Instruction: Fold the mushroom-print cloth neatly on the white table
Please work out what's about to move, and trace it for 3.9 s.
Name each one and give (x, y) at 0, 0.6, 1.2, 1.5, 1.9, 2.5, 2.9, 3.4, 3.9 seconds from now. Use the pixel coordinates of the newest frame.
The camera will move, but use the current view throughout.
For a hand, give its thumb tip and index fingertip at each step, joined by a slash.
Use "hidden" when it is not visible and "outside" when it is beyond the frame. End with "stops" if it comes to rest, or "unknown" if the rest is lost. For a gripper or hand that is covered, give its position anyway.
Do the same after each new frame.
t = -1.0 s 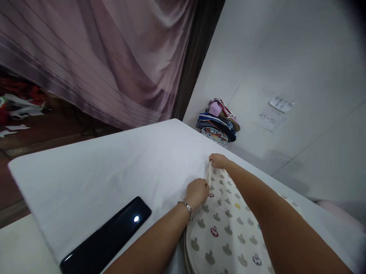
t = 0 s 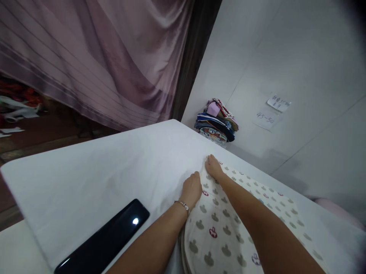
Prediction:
mushroom-print cloth: (256, 193) (257, 201) (260, 237) (261, 238) (264, 240) (268, 242) (267, 239) (269, 244) (269, 245)
left hand: (195, 181)/(198, 179) (195, 182)/(198, 179) (196, 181)/(197, 178) (197, 181)/(197, 179) (199, 181)/(198, 182) (194, 197)/(194, 195) (193, 206)/(192, 203) (196, 206)/(191, 201) (194, 206)/(190, 204)
right hand: (207, 162)/(207, 156) (202, 163)/(203, 159) (201, 236)/(198, 214) (193, 252)/(191, 223) stops

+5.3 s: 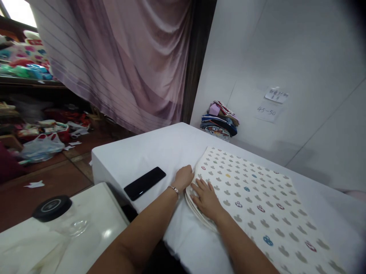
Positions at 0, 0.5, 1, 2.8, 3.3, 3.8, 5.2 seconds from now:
mushroom-print cloth: (247, 193) (246, 194) (245, 194) (236, 187) (240, 188) (241, 188) (247, 195)
right hand: (192, 195)/(191, 184) (187, 203)/(187, 186) (179, 214)/(181, 191) outside outside outside outside/(275, 256)

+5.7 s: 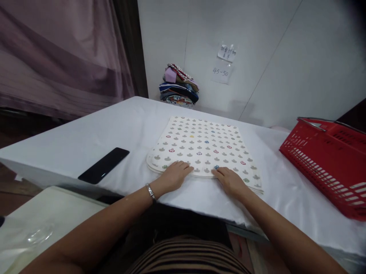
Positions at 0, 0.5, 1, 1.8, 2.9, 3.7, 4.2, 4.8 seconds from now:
left hand: (184, 174)/(194, 171) (195, 173)/(205, 169) (194, 175)/(202, 174) (185, 175)/(188, 177) (161, 172)/(173, 170) (172, 173)/(180, 172) (149, 174)/(160, 170) (159, 162)/(160, 153)
right hand: (221, 178)/(212, 172) (226, 175)/(214, 167) (219, 176)/(213, 175) (209, 178)/(205, 180) (232, 180)/(223, 175) (221, 180)/(215, 180) (245, 195)/(237, 184) (243, 178)/(243, 170)

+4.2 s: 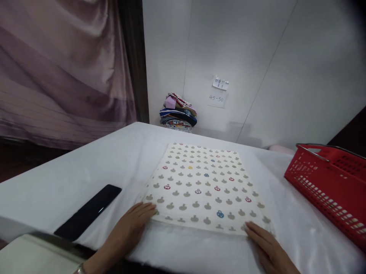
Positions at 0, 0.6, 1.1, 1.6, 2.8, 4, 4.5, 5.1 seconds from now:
mushroom-print cloth: (202, 179) (201, 179) (201, 178) (199, 179) (198, 186) (200, 179) stops
left hand: (143, 220)/(156, 212) (156, 200)/(157, 188) (168, 184)/(165, 174) (183, 162)/(180, 155) (181, 144)/(178, 144) (174, 167)/(172, 158) (157, 192)/(159, 180) (153, 216)/(156, 199)
right hand: (258, 245)/(246, 229) (252, 218)/(250, 205) (242, 194)/(244, 186) (226, 168)/(229, 163) (228, 153)/(229, 153) (242, 185)/(242, 179) (269, 228)/(264, 215) (266, 245)/(260, 226)

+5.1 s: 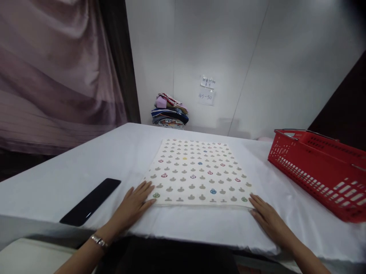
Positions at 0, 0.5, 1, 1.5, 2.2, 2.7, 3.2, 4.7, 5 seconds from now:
left hand: (152, 200)/(155, 187) (160, 204)/(170, 197) (156, 205)/(170, 197) (155, 203)/(168, 195) (137, 202)/(151, 194) (141, 188)/(141, 185) (137, 193)/(139, 190) (145, 191)/(143, 192) (144, 192)/(143, 196)
right hand: (252, 212)/(248, 199) (247, 211)/(239, 201) (243, 213)/(233, 202) (241, 210)/(231, 200) (247, 211)/(239, 202) (216, 206)/(209, 197) (207, 208)/(200, 199) (156, 189)/(150, 183) (152, 190)/(147, 185)

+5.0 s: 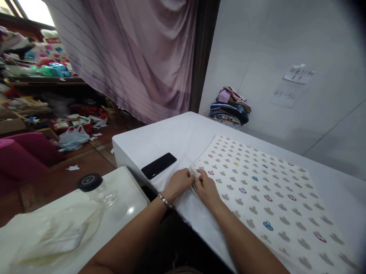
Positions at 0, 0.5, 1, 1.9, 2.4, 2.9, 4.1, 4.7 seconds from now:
mushroom-print cloth: (250, 180) (251, 181) (250, 180) (247, 176) (247, 174) (246, 174) (248, 180) (248, 180)
left hand: (192, 176)/(190, 179) (191, 174)/(190, 178) (192, 172)/(190, 178) (187, 176)/(188, 176) (187, 178)/(189, 173) (187, 179)/(190, 174) (189, 174)/(190, 170) (189, 174)/(190, 171)
right hand: (199, 179)/(196, 171) (196, 180)/(194, 181) (190, 182)/(189, 183) (223, 176)/(222, 179) (219, 165)/(217, 165) (215, 159)/(214, 156) (194, 174)/(194, 176) (195, 173)/(195, 176)

